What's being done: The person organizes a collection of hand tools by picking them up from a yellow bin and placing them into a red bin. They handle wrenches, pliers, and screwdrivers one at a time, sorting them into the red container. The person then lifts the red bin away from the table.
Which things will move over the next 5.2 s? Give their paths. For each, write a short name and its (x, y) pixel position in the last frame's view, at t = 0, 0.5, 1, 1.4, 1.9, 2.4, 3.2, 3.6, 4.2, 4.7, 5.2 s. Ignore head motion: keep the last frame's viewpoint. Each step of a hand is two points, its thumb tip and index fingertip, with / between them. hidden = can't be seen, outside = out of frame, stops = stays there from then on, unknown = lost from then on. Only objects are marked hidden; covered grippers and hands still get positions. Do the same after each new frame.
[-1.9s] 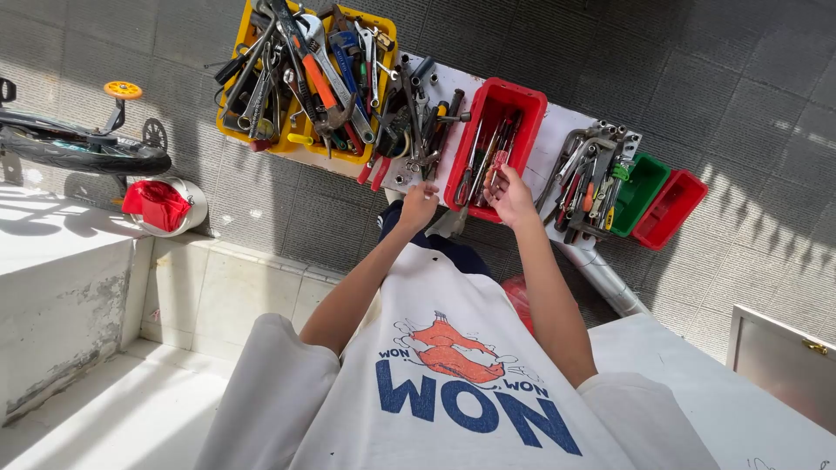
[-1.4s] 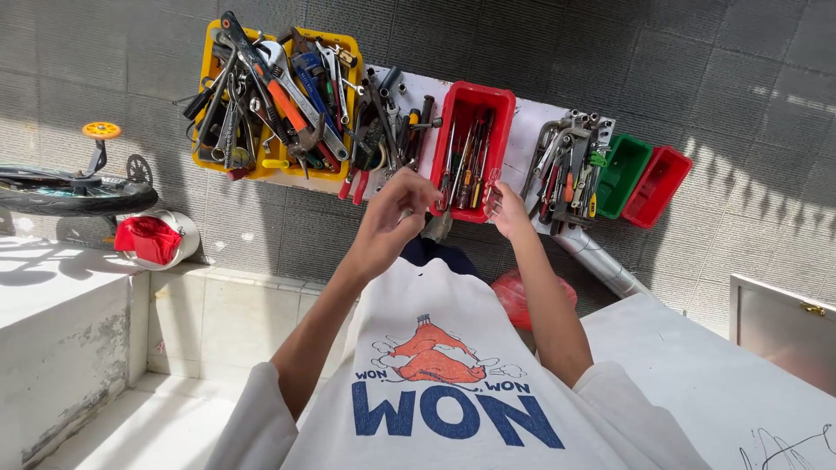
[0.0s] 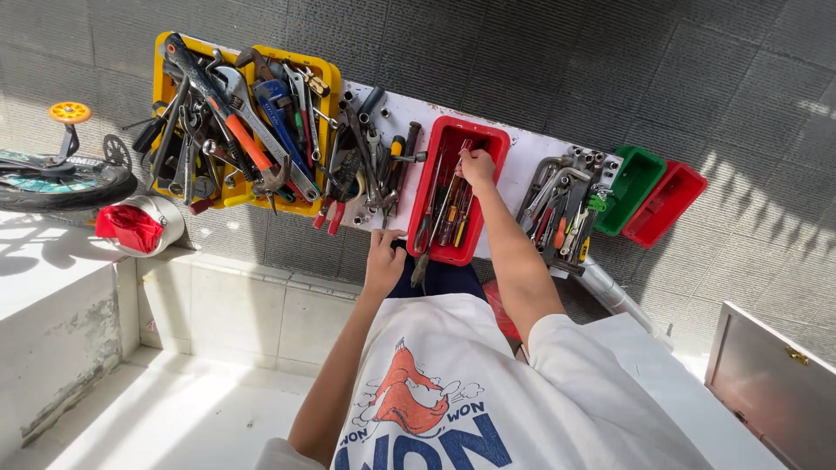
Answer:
green and black-handled screwdriver: (299, 120) (299, 120) (297, 116) (296, 113) (387, 168) (479, 182) (484, 156) (477, 162) stops
stubby black and yellow screwdriver: hidden hidden hidden hidden hidden hidden hidden hidden hidden (327, 87) (349, 106)
left hand: (397, 249)/(404, 235) (337, 189)/(339, 178) (311, 137)/(312, 130) (310, 136)/(310, 134) (379, 209)/(385, 204) (412, 204)/(414, 195) (417, 230)/(421, 224) (428, 225)/(434, 218) (344, 109)/(332, 85) (332, 94)/(331, 74) (360, 114)/(363, 96)
right hand: (463, 149)/(467, 155) (454, 158)/(462, 155) (436, 209)/(445, 202) (441, 216)/(450, 208) (419, 201)/(408, 187) (475, 200)/(470, 188) (479, 157)/(483, 157) (475, 161)/(486, 149) (450, 203)/(461, 183) (453, 215)/(462, 199) (438, 198)/(444, 182)

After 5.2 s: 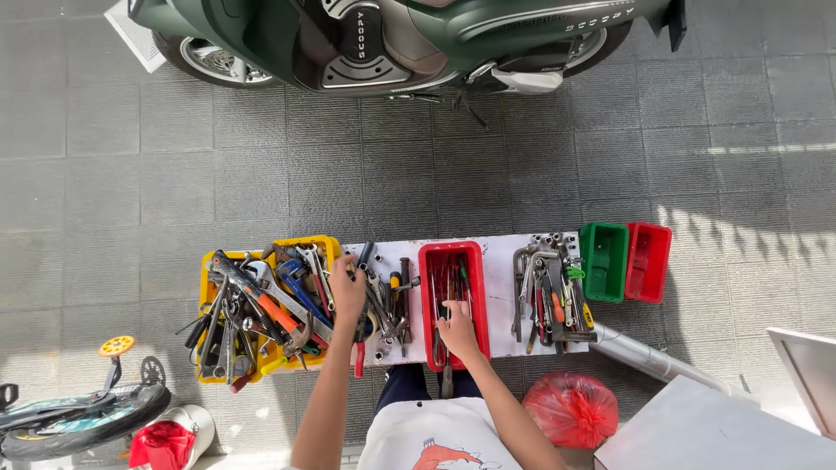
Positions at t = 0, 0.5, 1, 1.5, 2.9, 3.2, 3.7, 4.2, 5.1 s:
stubby black and yellow screwdriver: (350, 270) (452, 323) (465, 296) (454, 269) (444, 265) stops
yellow-handled screwdriver: (272, 364) (272, 364) (272, 364) (272, 364) (275, 370) (264, 381) (371, 325) (487, 301) (465, 340)
left hand: (359, 272)/(358, 259) (460, 342)/(468, 326) (433, 350)/(435, 345) (428, 363)/(432, 360) (271, 371)/(267, 365) (261, 383)/(257, 377) (358, 346)/(353, 335) (421, 341)/(422, 334) (461, 378)/(461, 365)
right hand: (439, 318)/(441, 304) (453, 302)/(443, 303) (461, 301)/(466, 292) (442, 272)/(453, 267) (434, 352)/(440, 339) (438, 350)/(443, 337) (382, 335)/(372, 327) (479, 307)/(480, 299) (461, 341)/(467, 334)

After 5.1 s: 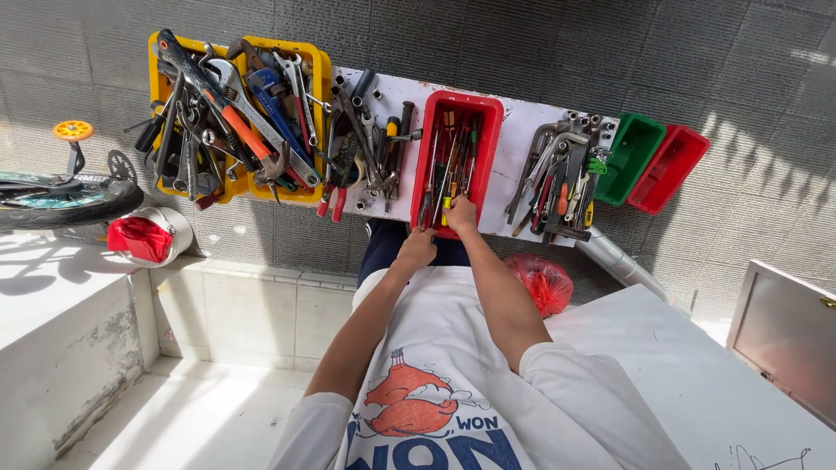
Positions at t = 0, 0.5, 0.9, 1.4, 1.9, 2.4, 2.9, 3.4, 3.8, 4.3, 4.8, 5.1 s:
short dark red-handled screwdriver: (206, 201) (206, 201) (206, 201) (206, 201) (206, 201) (195, 198) (239, 232) (294, 198) (339, 201) (365, 206) (362, 199) (389, 205)
long black-handled driver with silver shaft: (155, 128) (155, 128) (155, 128) (155, 128) (155, 128) (155, 128) (155, 128) (155, 128) (138, 122) (170, 113) (133, 132) (133, 162)
left hand: (434, 244)/(437, 231) (425, 235)/(431, 230) (405, 229)/(410, 226) (344, 233)/(354, 225) (235, 209)/(237, 199) (198, 196)/(192, 197) (223, 237)/(232, 218) (297, 210)/(295, 181) (151, 137)/(146, 125) (140, 126)/(134, 121) (98, 158)/(93, 156) (112, 200)/(108, 191)
right hand: (444, 206)/(451, 201) (446, 212)/(449, 202) (428, 219)/(433, 209) (412, 216)/(431, 202) (300, 208)/(304, 185) (306, 215)/(315, 191) (272, 221)/(281, 214) (279, 202)/(282, 194) (331, 195)/(334, 188) (357, 201)/(362, 194) (358, 192)/(361, 186) (384, 196)/(386, 190)

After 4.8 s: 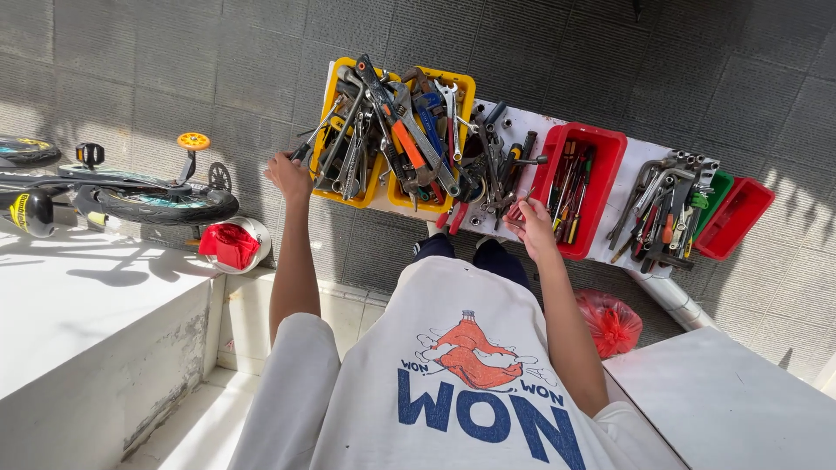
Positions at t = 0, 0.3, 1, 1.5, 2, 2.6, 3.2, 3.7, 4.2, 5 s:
short dark red-handled screwdriver: (519, 209) (541, 216) (622, 237) (575, 229) stops
long black-handled driver with silver shaft: (310, 141) (318, 165) (597, 227) (517, 230) (425, 169) (417, 140) (418, 152) stops
left hand: (296, 158)/(291, 156) (314, 192)/(310, 184) (597, 239)/(603, 230) (521, 258)/(519, 251) (431, 196)/(425, 189) (413, 170)/(403, 164) (424, 188)/(409, 167) (362, 190)/(346, 176) (364, 197)/(350, 179) (481, 221)/(459, 214)
right hand: (523, 201)/(522, 197) (543, 206)/(541, 202) (615, 237)/(615, 228) (569, 234)/(573, 227) (575, 242)/(579, 233) (564, 244)/(567, 237) (552, 235)/(557, 226) (540, 233)/(545, 223) (540, 232)/(544, 223) (564, 252)/(567, 242)

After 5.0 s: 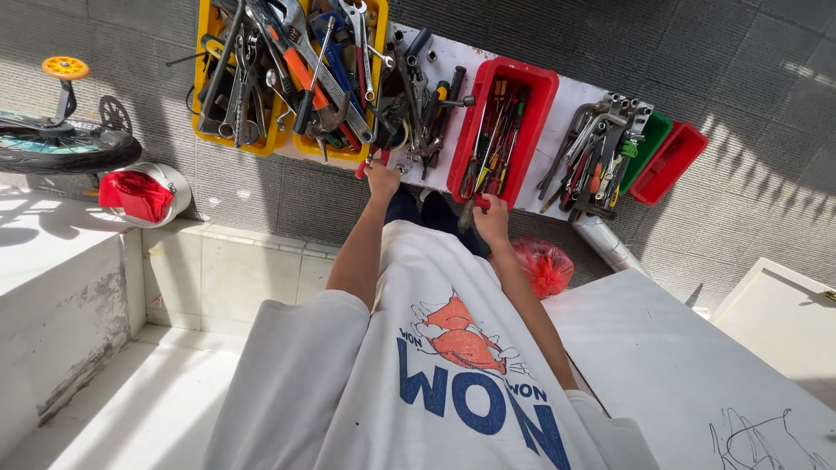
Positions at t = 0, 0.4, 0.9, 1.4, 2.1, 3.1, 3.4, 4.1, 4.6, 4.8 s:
black screwdriver handle: hidden hidden (422, 125) (461, 157) (499, 178) (527, 173) (534, 142) (549, 161) (553, 158) (554, 158)
silver screwdriver shaft: hidden hidden hidden hidden hidden (461, 93) (503, 107) (509, 110) (520, 116) (517, 116)
left hand: (399, 169)/(377, 160) (419, 141)/(413, 123) (434, 112)/(434, 99) (453, 173)/(447, 165) (446, 158)/(446, 145) (453, 73)/(458, 67) (492, 87)/(479, 86) (519, 112)/(519, 98) (533, 126)/(531, 116) (528, 115)/(527, 110)
right hand: (478, 204)/(484, 193) (497, 204)/(503, 193) (502, 207)/(508, 196) (489, 178)/(483, 170) (497, 174)/(496, 168) (525, 171)/(523, 167) (528, 141)/(519, 135) (543, 158)/(535, 146) (546, 158)/(544, 142) (547, 156)/(549, 141)

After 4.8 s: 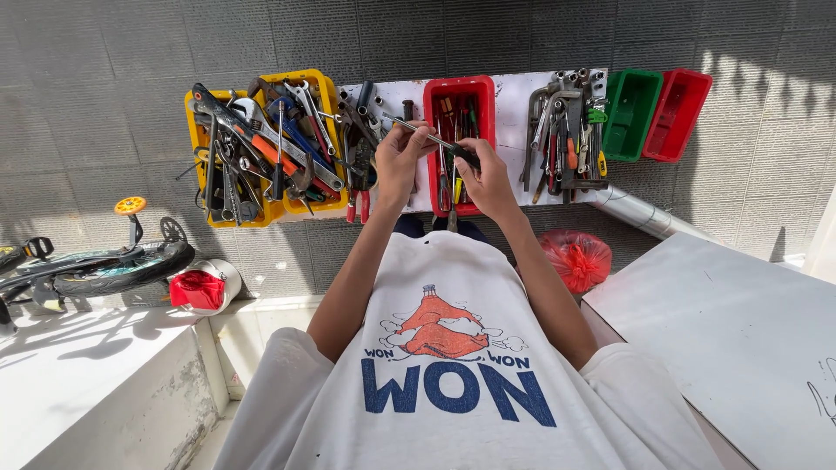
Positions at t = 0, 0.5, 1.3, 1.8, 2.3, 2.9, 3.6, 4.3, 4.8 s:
black screwdriver handle: (465, 155) (457, 155) (445, 152) (446, 154) (442, 156) (475, 158) (479, 166) (474, 137) (456, 137)
silver screwdriver shaft: (418, 132) (415, 132) (412, 135) (420, 132) (417, 137) (472, 128) (473, 144) (469, 117) hidden
left hand: (424, 128)/(428, 124) (428, 130)/(424, 128) (421, 129)/(419, 127) (428, 129)/(423, 131) (428, 134)/(424, 137) (435, 154)/(426, 142) (399, 216)/(401, 212) (399, 243)/(402, 240) (408, 243)/(412, 239)
right hand: (456, 156)/(456, 143) (447, 156)/(447, 144) (437, 153)/(436, 141) (441, 154)/(438, 146) (437, 161)/(435, 156) (475, 152)/(474, 136) (476, 165)/(477, 157) (469, 135)/(479, 121) (447, 142)/(453, 138)

